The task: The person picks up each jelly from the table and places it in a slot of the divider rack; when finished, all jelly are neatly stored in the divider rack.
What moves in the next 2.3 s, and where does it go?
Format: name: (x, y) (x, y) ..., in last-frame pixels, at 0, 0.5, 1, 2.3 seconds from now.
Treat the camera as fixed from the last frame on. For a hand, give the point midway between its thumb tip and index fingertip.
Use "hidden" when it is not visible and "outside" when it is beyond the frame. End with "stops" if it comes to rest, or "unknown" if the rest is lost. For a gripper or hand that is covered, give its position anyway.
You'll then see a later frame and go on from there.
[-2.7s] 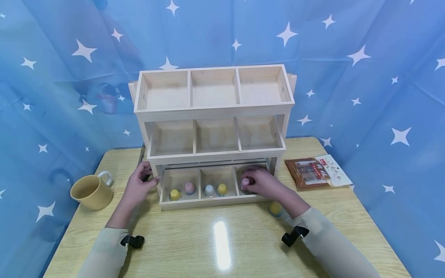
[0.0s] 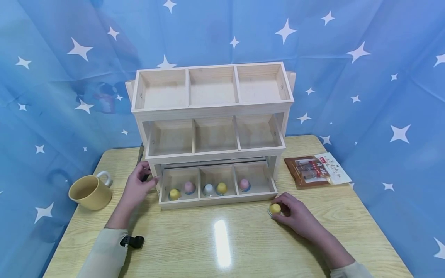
yellow jelly cup: (275, 209) (276, 202) (272, 190) (256, 182)
right hand: (277, 211) (279, 204) (275, 192) (261, 183)

